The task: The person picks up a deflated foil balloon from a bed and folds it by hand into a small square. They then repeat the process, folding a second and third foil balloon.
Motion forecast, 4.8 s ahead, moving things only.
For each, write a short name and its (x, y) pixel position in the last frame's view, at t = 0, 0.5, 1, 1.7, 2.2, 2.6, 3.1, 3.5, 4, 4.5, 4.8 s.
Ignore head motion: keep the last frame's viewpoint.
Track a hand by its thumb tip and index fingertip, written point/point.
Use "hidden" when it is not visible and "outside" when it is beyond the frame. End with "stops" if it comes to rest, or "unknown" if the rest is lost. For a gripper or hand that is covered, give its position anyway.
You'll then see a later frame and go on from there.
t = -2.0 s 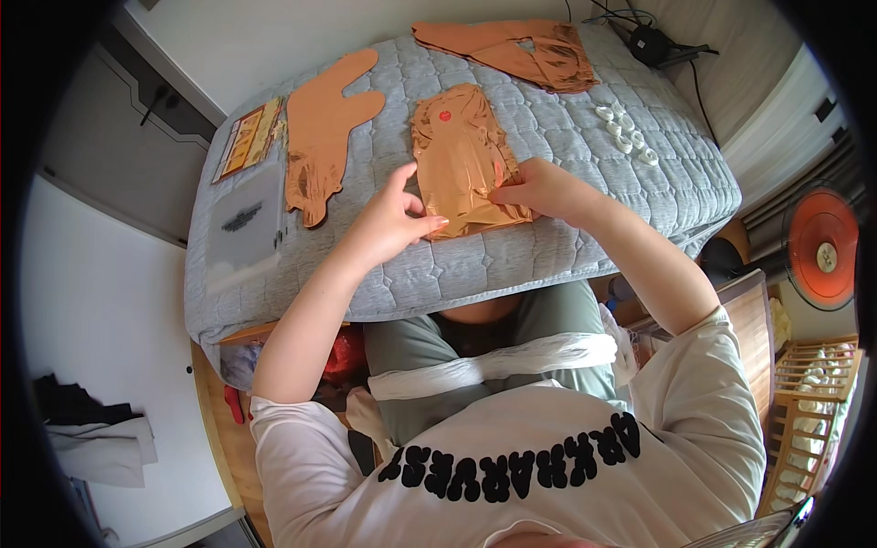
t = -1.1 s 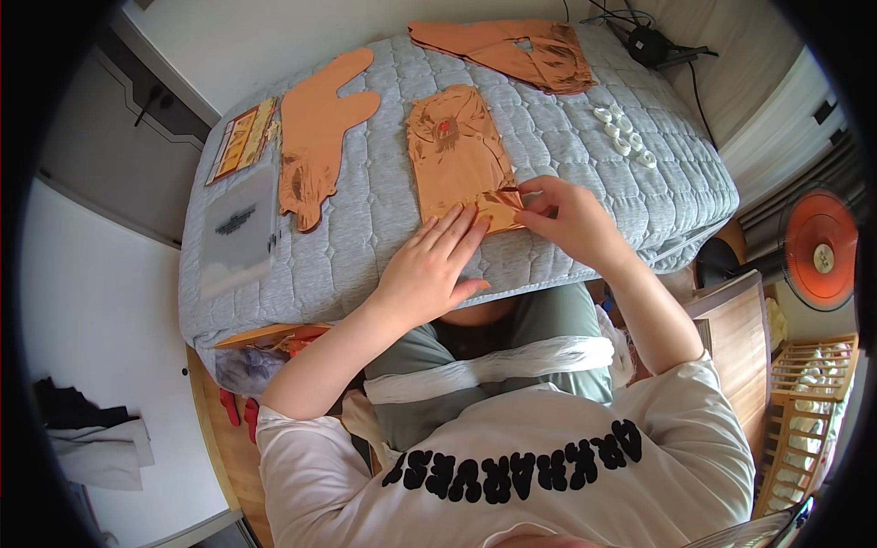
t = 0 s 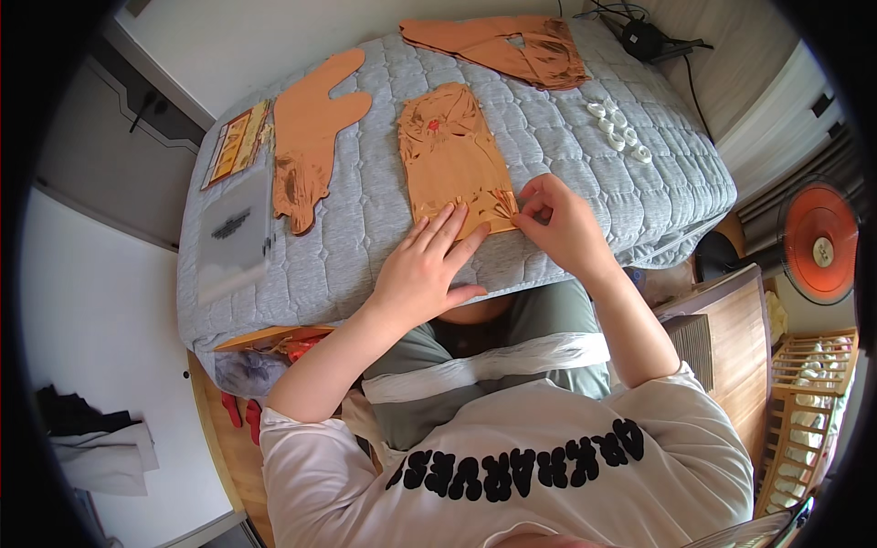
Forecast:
rose gold foil balloon: (454, 159) (451, 160) (455, 175) (458, 180) (460, 184) (462, 203) stops
left hand: (480, 291)/(484, 227) (483, 288)/(484, 221) (445, 276)/(452, 256) (440, 282)/(444, 255) (452, 278)/(428, 189) (437, 280)/(434, 207) (434, 275)/(436, 208) (428, 265)/(437, 209) (417, 240)/(437, 215) (416, 250)/(435, 222) (419, 249)/(436, 224)
right hand: (519, 220)/(526, 199) (523, 233)/(515, 213) (533, 249)/(524, 234) (530, 256)/(526, 238) (512, 259)/(495, 183) (520, 239)/(495, 205) (514, 240)/(491, 206) (511, 238)/(488, 204) (510, 238)/(489, 214) (512, 237)/(496, 217) (512, 235)/(499, 216)

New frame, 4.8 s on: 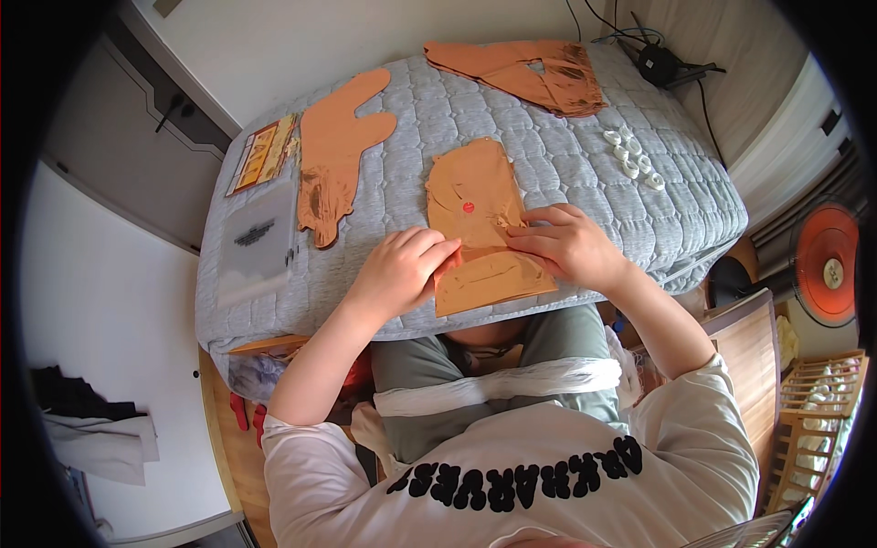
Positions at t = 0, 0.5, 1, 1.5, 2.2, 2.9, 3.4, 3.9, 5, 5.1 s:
rose gold foil balloon: (481, 229) (481, 229) (476, 192) stops
left hand: (438, 268)/(456, 245) (440, 269)/(456, 246) (448, 220)/(438, 213) (451, 226)/(433, 187) (487, 207)/(490, 169) (486, 216)/(494, 178) (486, 217)/(495, 179) unknown
right hand: (528, 259)/(516, 240) (530, 258)/(515, 242) (512, 211)/(511, 206) (496, 195)/(512, 205) (500, 199)/(516, 206) (521, 216)/(523, 196) (522, 216)/(521, 194) (524, 213)/(523, 192) (525, 221)/(532, 192) (531, 221)/(536, 192)

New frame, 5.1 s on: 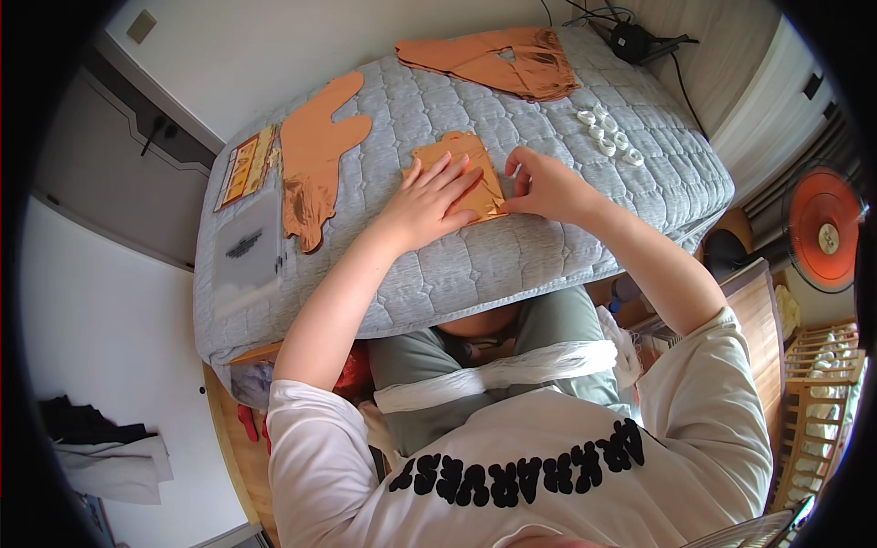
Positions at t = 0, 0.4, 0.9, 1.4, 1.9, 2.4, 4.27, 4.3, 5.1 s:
left hand: (471, 217)/(474, 172) (471, 218)/(472, 173) (472, 221)/(473, 173) (441, 235)/(429, 167) (426, 252)/(408, 169) (419, 244)/(394, 163) (426, 157)/(419, 139) (428, 161)/(423, 142) (424, 247)/(409, 162)
right hand: (510, 208)/(512, 179) (492, 209)/(472, 163) (503, 221)/(473, 156) (504, 225)/(475, 155) (505, 227)/(478, 157) (501, 226)/(474, 156) (498, 211)/(477, 135) (500, 213)/(478, 135) (509, 218)/(478, 140)

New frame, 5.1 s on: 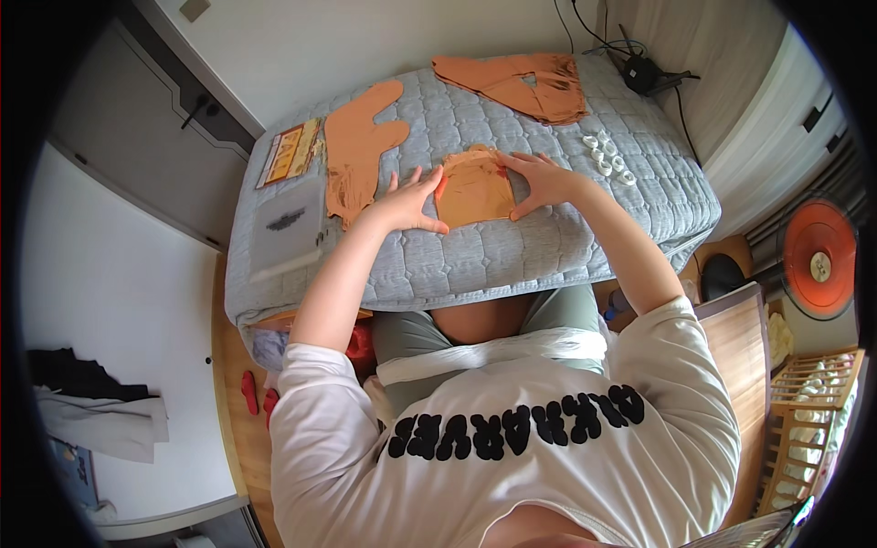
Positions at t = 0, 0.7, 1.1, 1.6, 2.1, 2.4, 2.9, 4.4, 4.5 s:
rose gold foil balloon: (476, 188) (471, 204) (473, 231) (481, 230) (487, 220) stops
left hand: (444, 239)/(437, 167) (488, 265)/(482, 211) (461, 266)/(475, 235) (456, 226)/(446, 206) (481, 190)/(486, 170) (492, 199)/(505, 175) stops
right hand: (517, 221)/(497, 154) (521, 241)/(492, 174) (517, 249)/(503, 219) (518, 224)/(510, 197) (515, 205)/(514, 182) (514, 208)/(516, 185) (522, 198)/(511, 181) (516, 200)/(505, 189) (518, 202)/(507, 191)

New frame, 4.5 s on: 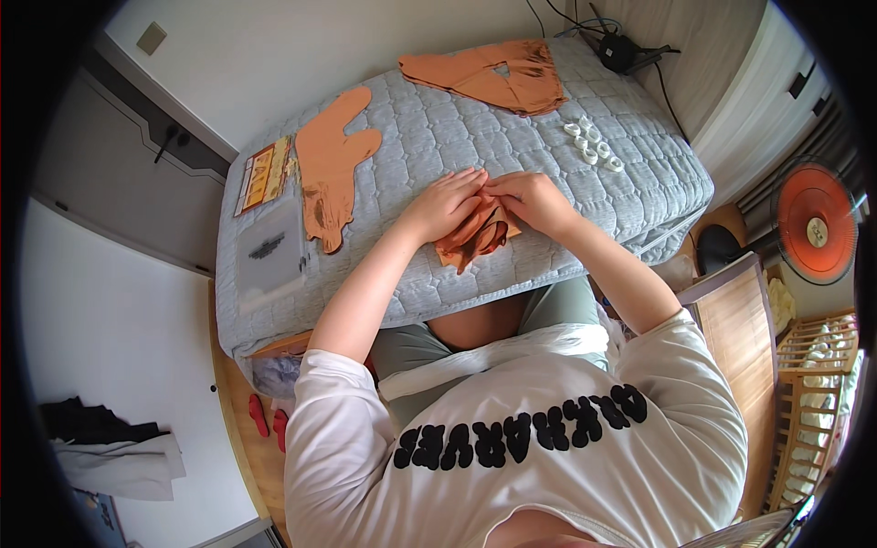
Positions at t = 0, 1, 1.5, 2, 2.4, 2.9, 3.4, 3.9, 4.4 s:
left hand: (477, 198)/(485, 173) (478, 206)/(485, 178) (473, 190)/(488, 171) (485, 218)/(497, 183) (480, 250)/(499, 180) (485, 244)/(497, 181) (483, 246)/(495, 181) (478, 251)/(499, 181) (482, 218)/(499, 179)
right hand: (503, 202)/(490, 191) (504, 213)/(496, 203) (504, 214)/(498, 204) (505, 222)/(493, 209) (509, 229)/(500, 218) (510, 234)/(503, 223) (515, 239)/(503, 229) (509, 244)/(503, 230) (483, 216)/(482, 209)

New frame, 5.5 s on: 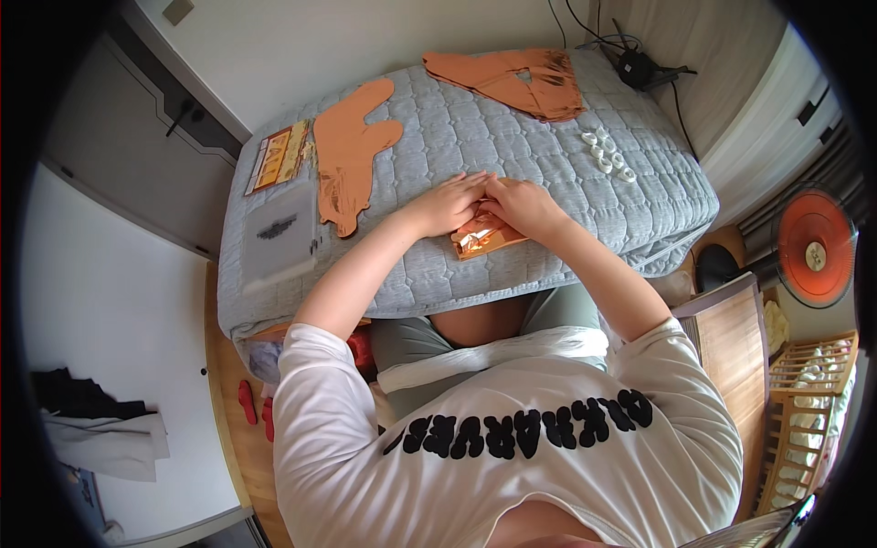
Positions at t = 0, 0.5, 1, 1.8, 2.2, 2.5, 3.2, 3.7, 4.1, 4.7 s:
left hand: (478, 204)/(495, 178) (468, 211)/(482, 181) (471, 218)/(457, 190) (478, 217)/(488, 191) (475, 214)/(478, 188) (475, 215)/(479, 189) (483, 210)/(493, 186) (486, 211)/(494, 186) (468, 215)/(469, 176) (457, 257)/(464, 192)
right hand: (484, 203)/(490, 191) (499, 231)/(493, 215) (494, 219)/(492, 210) (510, 247)/(513, 232) (523, 238)/(521, 224) (530, 243)/(521, 224) (525, 245)/(512, 235) (509, 219)/(501, 211) (506, 216)/(498, 209) (504, 215)/(494, 207)

